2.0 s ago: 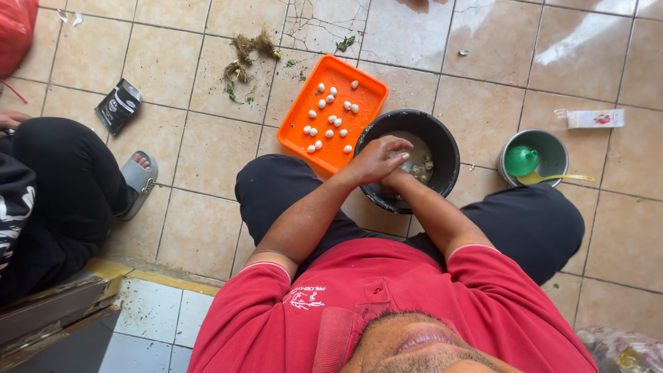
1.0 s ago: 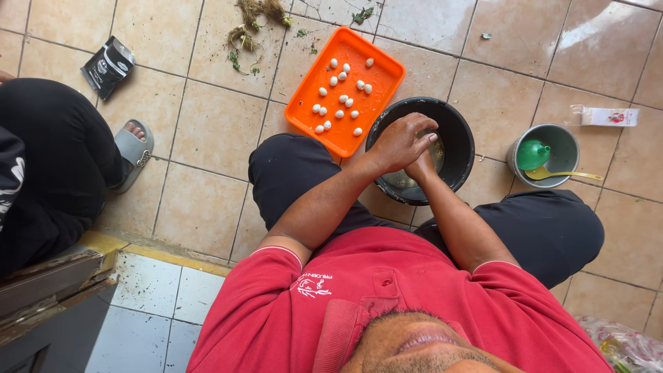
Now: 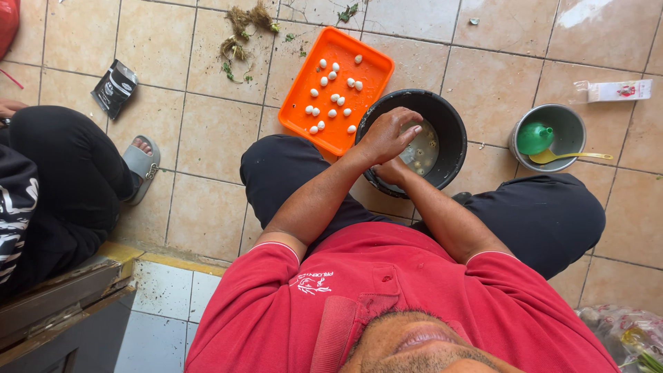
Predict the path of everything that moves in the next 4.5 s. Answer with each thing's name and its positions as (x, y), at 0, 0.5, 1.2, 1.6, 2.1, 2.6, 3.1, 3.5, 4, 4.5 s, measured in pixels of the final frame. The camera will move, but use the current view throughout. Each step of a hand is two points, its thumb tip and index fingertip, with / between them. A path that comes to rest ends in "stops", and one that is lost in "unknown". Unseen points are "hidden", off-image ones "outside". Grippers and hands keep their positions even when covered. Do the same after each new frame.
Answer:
speckled quail egg: hidden hidden (411, 111) (425, 105) (427, 108) (424, 112) (430, 115) (431, 118) (431, 120) (424, 113)
left hand: (418, 128)/(418, 120) (416, 127)/(416, 119) (403, 101)/(406, 94) (422, 112)/(424, 100) (423, 119)/(422, 106) (414, 112)/(424, 106) (427, 127)/(427, 112) (427, 129)/(427, 115) (428, 129)/(430, 116) (415, 112)/(423, 110)
right hand: (367, 160)/(362, 148) (368, 154)/(364, 142) (414, 116)/(413, 107) (431, 109)/(432, 104) (438, 110)/(436, 106) (445, 111)/(439, 111) (440, 116)/(440, 112) (442, 119)/(440, 116) (444, 121)/(442, 119) (453, 116)/(454, 119)

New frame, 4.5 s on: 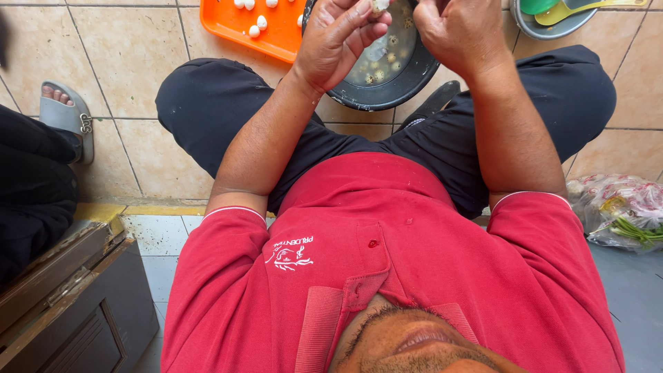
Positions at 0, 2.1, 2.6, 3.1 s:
speckled quail egg: (379, 5) (386, 9) (390, 21) (396, 22)
left hand: (365, 5)/outside (377, 18)/outside (385, 34)/(387, 11) (393, 38)/(393, 17)
right hand: outside/(424, 6) (403, 10)/(400, 5) unknown

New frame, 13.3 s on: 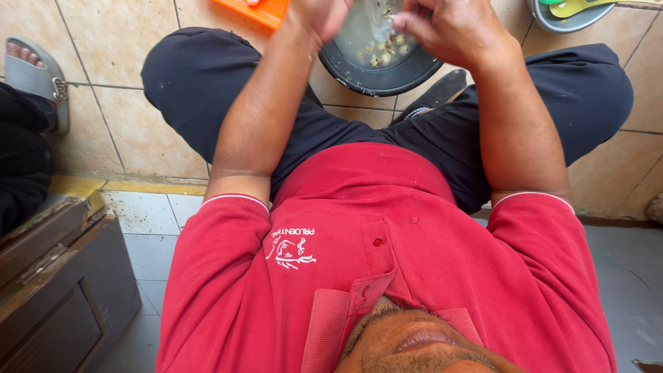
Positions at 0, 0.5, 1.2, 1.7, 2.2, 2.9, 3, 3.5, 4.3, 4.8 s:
speckled quail egg: hidden hidden hidden hidden hidden (455, 42) (451, 40) hidden hidden (359, 21)
right hand: (405, 25)/(418, 19) (392, 19)/(397, 16) (392, 40)/(389, 27) (374, 28)/(374, 15) (385, 24)/(387, 6) (435, 45)/(441, 22) (429, 48)/(438, 25) (385, 34)/(387, 17) (362, 14)/(362, 3) (357, 19)/(354, 8)

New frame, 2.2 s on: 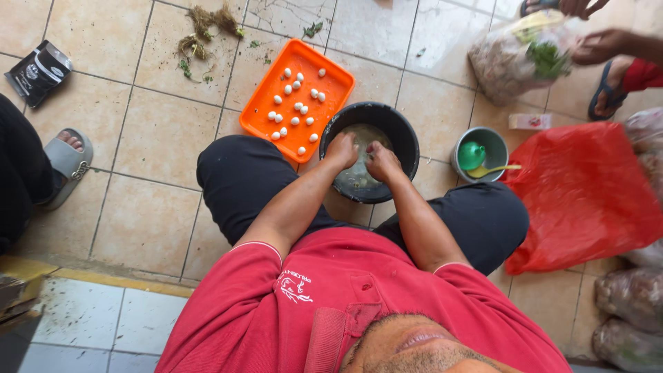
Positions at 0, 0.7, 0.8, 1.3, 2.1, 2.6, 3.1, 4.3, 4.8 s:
speckled quail egg: hidden (419, 155) (417, 154) hidden hidden (350, 155) hidden (353, 148) (339, 153)
left hand: (359, 147)/(357, 134) (357, 162)/(366, 147) (357, 164)/(366, 149) (369, 154)/(370, 143) (366, 132)/(360, 122) (333, 125)/(330, 121) (346, 121)/(336, 102) (332, 124)/(328, 119) (329, 120)/(329, 121)
right hand: (368, 158)/(369, 149) (407, 157)/(410, 145) (405, 157)/(409, 145) (370, 160)/(371, 151) (353, 150)/(353, 145) (349, 153)/(347, 148) (334, 162)/(334, 157) (347, 146)/(350, 140) (331, 155)/(329, 149)

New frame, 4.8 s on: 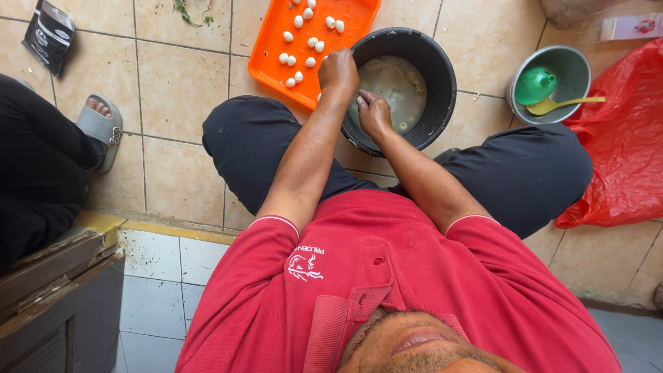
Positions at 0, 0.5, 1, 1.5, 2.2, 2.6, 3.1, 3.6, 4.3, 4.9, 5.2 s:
speckled quail egg: (360, 100) (351, 114) (351, 110) (351, 105) (388, 91) (424, 78) (426, 68) (424, 76) (423, 78) (419, 80) (414, 78)
left hand: (346, 61)/(347, 63) (344, 61)/(344, 59) (344, 57)/(343, 59) (345, 53)/(344, 57) (360, 52)/(347, 35) (419, 89)/(423, 69) (419, 78)/(424, 63) (419, 87)/(420, 71) (418, 87)/(422, 73) (413, 85)/(419, 73) (411, 86)/(413, 73)
right hand: (351, 104)/(349, 97) (355, 103)/(355, 99) (356, 102)/(356, 95) (346, 104)/(345, 98) (359, 93)/(360, 87) (430, 77)/(429, 68) (429, 72)/(432, 67) (429, 79)/(429, 70) (426, 83)/(428, 75) (423, 85)/(423, 69) (418, 83)/(419, 68)

